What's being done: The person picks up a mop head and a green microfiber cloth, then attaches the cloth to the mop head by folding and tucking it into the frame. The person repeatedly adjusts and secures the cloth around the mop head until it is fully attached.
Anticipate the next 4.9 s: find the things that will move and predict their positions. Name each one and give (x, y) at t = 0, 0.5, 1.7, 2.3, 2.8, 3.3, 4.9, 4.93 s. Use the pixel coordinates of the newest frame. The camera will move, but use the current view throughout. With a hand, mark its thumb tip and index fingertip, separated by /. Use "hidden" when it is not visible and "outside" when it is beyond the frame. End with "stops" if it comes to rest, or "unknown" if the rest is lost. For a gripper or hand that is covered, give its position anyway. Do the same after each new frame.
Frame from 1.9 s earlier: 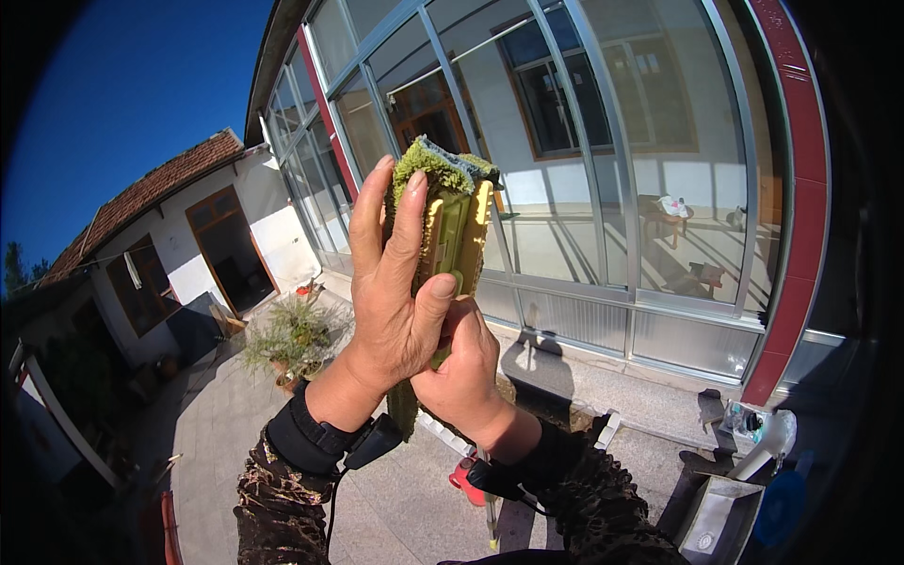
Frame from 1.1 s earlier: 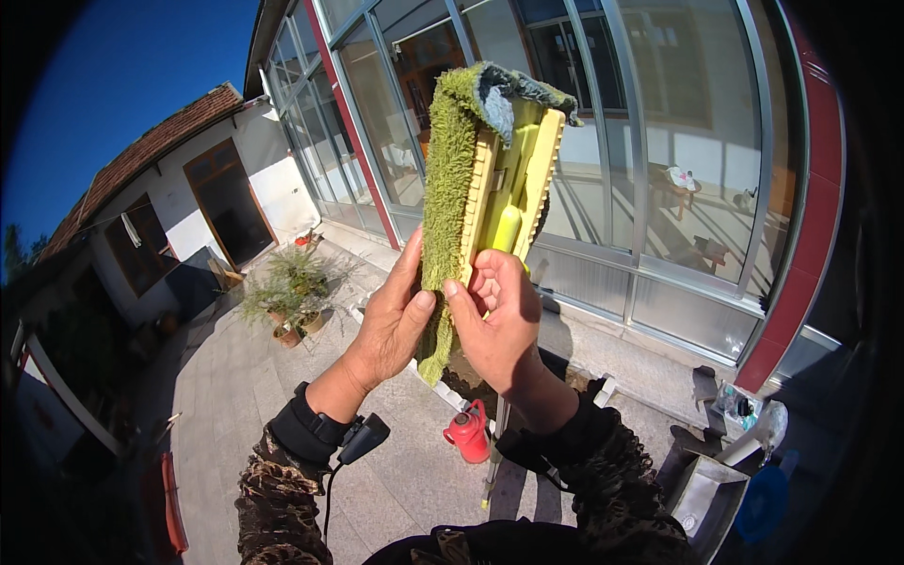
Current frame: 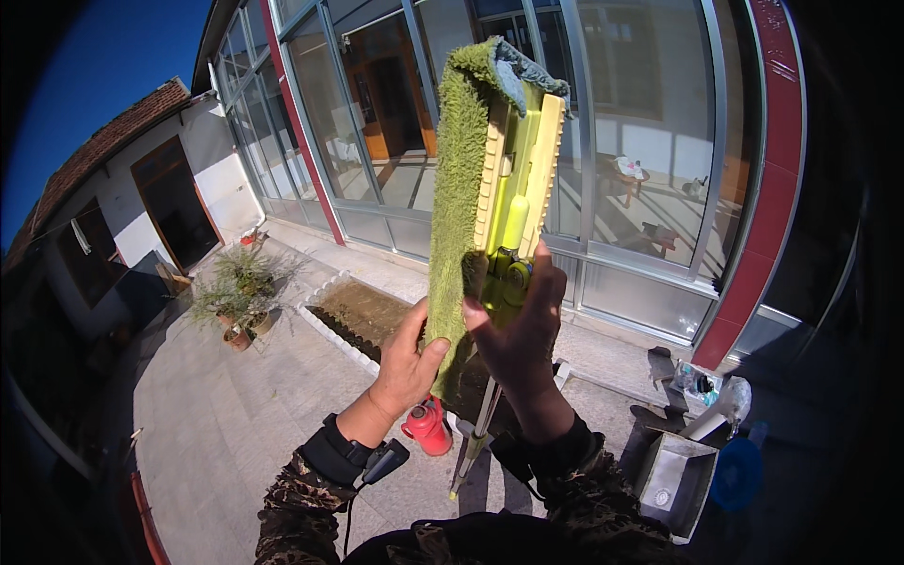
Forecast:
yellow-green flat mop: (511, 247) (484, 255) (462, 261) (449, 265) (448, 264) (461, 262) (440, 271) (440, 270)
green and blue microfiber cloth: (455, 219) (418, 222) (393, 234) (380, 246) (382, 246) (395, 236) (368, 225) (366, 223)
left hand: (445, 339)/(433, 296) (443, 345)/(426, 302) (420, 343)/(407, 309) (415, 335)/(387, 308) (410, 329)/(394, 310) (428, 331)/(399, 316) (432, 368)/(426, 326) (431, 364)/(426, 326)
right hand: (465, 305)/(540, 243) (444, 317)/(515, 256) (432, 313)/(485, 258) (423, 312)/(472, 264) (424, 315)/(472, 270) (425, 314)/(479, 270) (411, 346)/(462, 261) (409, 346)/(462, 260)

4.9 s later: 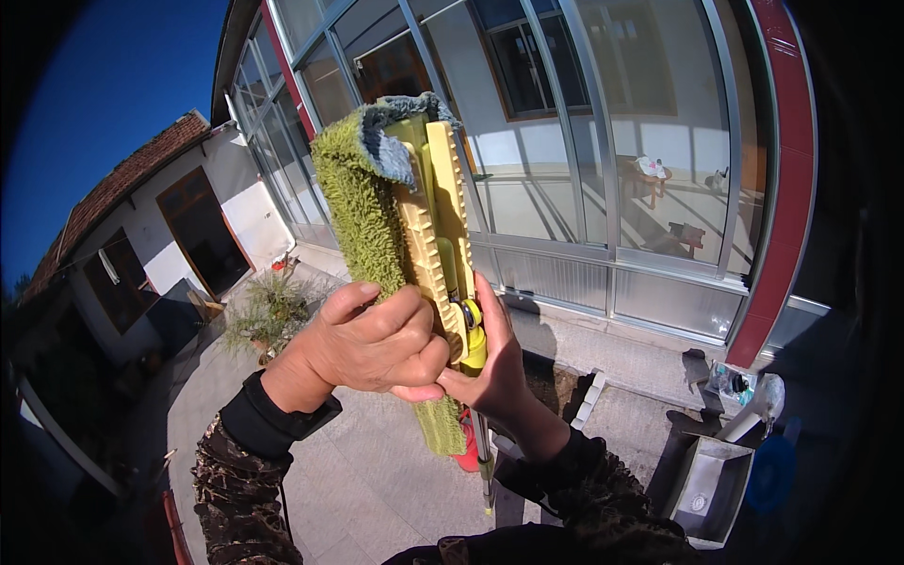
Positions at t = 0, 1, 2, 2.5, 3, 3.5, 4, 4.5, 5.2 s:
yellow-green flat mop: (451, 285) (445, 300) (434, 288) (437, 297) (449, 295) (484, 293) (485, 280) (469, 279) (338, 172)
green and blue microfiber cloth: (370, 243) (377, 266) (363, 263) (342, 269) (324, 279) (398, 277) (398, 263) (393, 277) (400, 313)
left hand: (444, 380)/(435, 342) (457, 388)/(469, 370) (438, 379)/(463, 327) (459, 406)/(432, 357) (433, 405)/(423, 371) (441, 387)/(415, 341) (445, 363)/(432, 331) (447, 362)/(444, 328) (427, 373)/(408, 336)
right hand: (426, 363)/(475, 274) (424, 423)/(466, 294) (415, 406)/(477, 295) (416, 410)/(477, 304) (449, 382)/(512, 306) (448, 377)/(521, 287) (447, 346)/(526, 266) (437, 344)/(510, 266) (413, 286)/(408, 265)

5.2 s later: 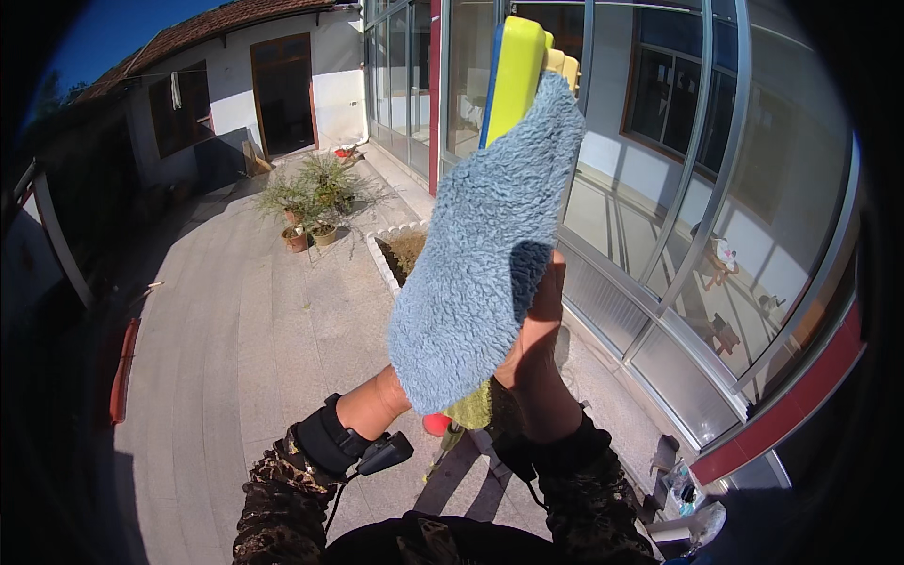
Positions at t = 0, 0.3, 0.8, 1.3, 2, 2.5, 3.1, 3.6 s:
yellow-green flat mop: (513, 92) (426, 86) (335, 160) (254, 179) (232, 230) (239, 256) (243, 272) (250, 282)
green and blue microfiber cloth: (480, 268) (431, 262) (305, 240) (244, 237) (230, 245) (225, 234) (244, 253) (248, 280)
left hand: (476, 343)/(476, 295) (444, 350)/(445, 307) (305, 272)/(305, 239) (235, 260)/(237, 231) (208, 230)/(214, 232) (217, 236)/(233, 241) (241, 252)/(239, 243) (220, 236)/(227, 245)
right hand: (540, 260)/(528, 228) (462, 224)/(427, 201) (339, 250)/(338, 240) (272, 225)/(265, 223) (254, 257)/(248, 263) (258, 266)/(249, 276) (265, 281)/(259, 286) (267, 269)/(262, 282)

